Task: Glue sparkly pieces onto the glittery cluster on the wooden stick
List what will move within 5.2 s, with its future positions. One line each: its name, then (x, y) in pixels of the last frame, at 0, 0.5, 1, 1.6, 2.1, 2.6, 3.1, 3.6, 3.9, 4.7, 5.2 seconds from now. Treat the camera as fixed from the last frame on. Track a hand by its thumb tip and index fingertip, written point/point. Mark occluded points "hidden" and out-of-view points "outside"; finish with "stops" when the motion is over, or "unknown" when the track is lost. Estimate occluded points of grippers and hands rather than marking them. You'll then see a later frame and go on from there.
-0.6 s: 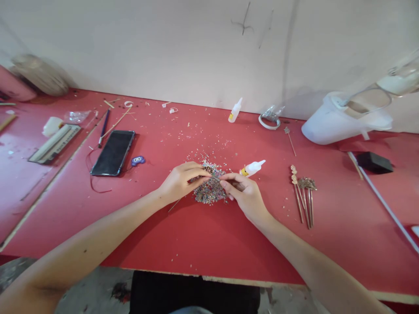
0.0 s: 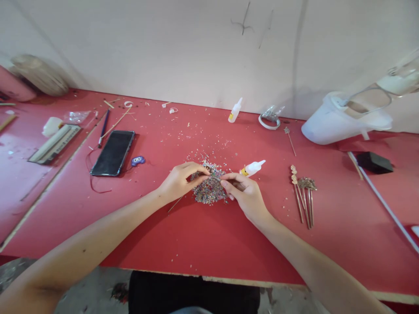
small metal tweezers: (230, 182) (231, 180) (231, 182) (234, 185) (230, 188) (228, 198) (228, 199) (228, 199) (228, 198) (232, 185) (231, 185)
left hand: (207, 177)/(209, 175) (209, 180)/(213, 170) (211, 180)/(213, 171) (206, 173)/(205, 164) (207, 175)/(207, 165) (205, 172)/(206, 164) (205, 172)/(206, 163) (205, 173)/(206, 163) (205, 173)/(206, 164) (206, 176)/(211, 174) (212, 185)/(213, 182)
right hand: (223, 182)/(221, 181) (223, 180)/(223, 180) (223, 181)/(223, 181) (226, 183)/(224, 182) (223, 189)/(219, 188) (223, 196)/(217, 197) (223, 197)/(217, 198) (224, 196)/(217, 197) (223, 195)/(217, 196) (224, 187)/(223, 188) (222, 185)/(222, 186)

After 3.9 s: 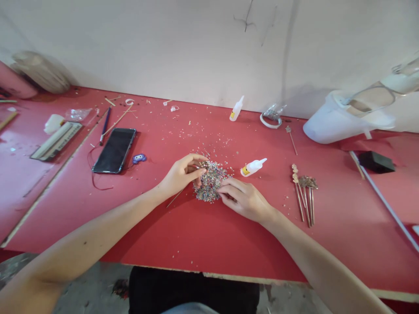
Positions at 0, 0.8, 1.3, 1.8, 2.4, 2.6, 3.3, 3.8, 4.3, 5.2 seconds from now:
small metal tweezers: (228, 196) (233, 183) (232, 183) (231, 183) (230, 184) (231, 184) (230, 183) (230, 183) (230, 183) (235, 179)
left hand: (206, 171)/(208, 162) (207, 173)/(212, 172) (213, 183)/(214, 180) (213, 181)/(211, 181) (211, 177)/(208, 179) (211, 177)/(208, 179) (212, 177)/(209, 179) (212, 177)/(209, 179) (212, 177)/(209, 179) (208, 177)/(211, 169)
right hand: (224, 193)/(217, 194) (225, 185)/(224, 186) (223, 183)/(223, 183) (224, 183)/(222, 183) (224, 184)/(222, 183) (225, 184)/(223, 183) (224, 184)/(222, 183) (224, 184)/(222, 182) (224, 184)/(222, 183) (228, 179)/(228, 179)

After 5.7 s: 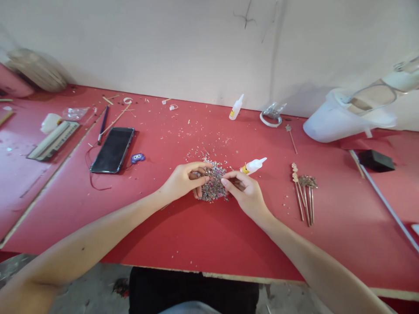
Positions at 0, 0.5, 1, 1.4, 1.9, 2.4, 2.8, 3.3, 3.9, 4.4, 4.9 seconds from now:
long thin gold hair stick with ornamental head: (189, 188) (190, 191) (191, 194) (192, 195) stops
left hand: (210, 178)/(213, 167) (212, 182)/(214, 171) (212, 182)/(213, 171) (213, 182)/(213, 172) (213, 182)/(213, 172) (211, 179)/(213, 172) (211, 178)/(212, 172) (210, 177)/(211, 173) (208, 177)/(210, 174) (209, 177)/(210, 173) (208, 177)/(207, 173)

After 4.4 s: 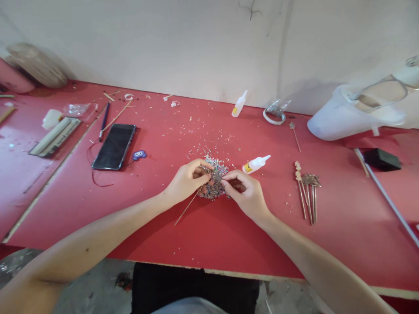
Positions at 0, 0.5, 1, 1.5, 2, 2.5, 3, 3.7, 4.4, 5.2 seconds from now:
long thin gold hair stick with ornamental head: (196, 194) (196, 194) (196, 195) (196, 195) (196, 193) (197, 195) (197, 194) (197, 195) (196, 193) (199, 206)
left hand: (211, 175)/(212, 171) (210, 175)/(209, 171) (210, 176)/(209, 172) (211, 177)/(209, 173) (209, 177)/(211, 171) (209, 177)/(211, 171) (210, 177)/(211, 171) (211, 175)/(211, 172) (210, 175)/(211, 172) (217, 184)/(218, 181)

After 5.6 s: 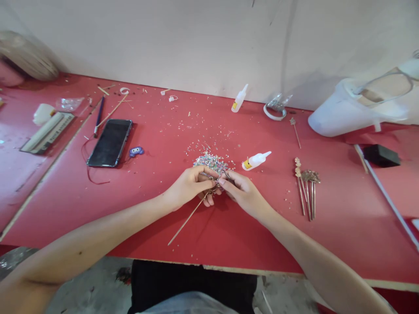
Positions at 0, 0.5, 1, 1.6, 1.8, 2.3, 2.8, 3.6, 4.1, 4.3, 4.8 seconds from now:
long thin gold hair stick with ornamental head: (197, 207) (194, 203) (204, 167) (201, 149) (204, 151) (188, 138) (193, 141) (196, 143) stops
small metal tweezers: (228, 178) (230, 174) (234, 175) (228, 181) (229, 182) (215, 199) (207, 194) (202, 192) (210, 188) stops
left hand: (217, 183)/(218, 178) (213, 172)/(217, 173) (217, 171)/(222, 170) (209, 164)/(204, 174) (210, 166)/(208, 174) (194, 146)/(195, 153) (197, 150)/(198, 156) (199, 153)/(200, 160) stops
right hand: (220, 180)/(222, 188) (223, 178)/(229, 185) (228, 176)/(234, 185) (220, 182)/(221, 185) (220, 183)/(220, 185) (210, 198)/(207, 196) (204, 195)/(199, 192) (200, 192)/(195, 192) (206, 187)/(201, 187) stops

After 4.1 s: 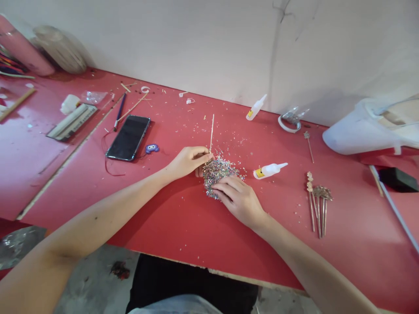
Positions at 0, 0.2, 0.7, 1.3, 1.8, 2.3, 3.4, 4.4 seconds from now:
long thin gold hair stick with ornamental head: (211, 147) (211, 147) (212, 146) (215, 153) (219, 158) (222, 156) (226, 156) (247, 162)
small metal tweezers: (221, 192) (222, 192) (222, 192) (242, 182) (233, 189) (233, 190) (233, 188) (251, 178)
left hand: (214, 156)/(212, 163) (214, 156)/(212, 163) (214, 157)/(212, 163) (218, 163)/(219, 167) (220, 172)/(223, 173) (220, 174)/(224, 173) (222, 174)/(225, 174) (227, 185)/(230, 182)
right hand: (217, 191)/(211, 190) (217, 190)/(212, 190) (218, 191)/(212, 190) (236, 182)/(231, 181) (232, 190)/(226, 189) (232, 190)/(225, 192) (231, 190)/(225, 187) (238, 173)/(238, 177)

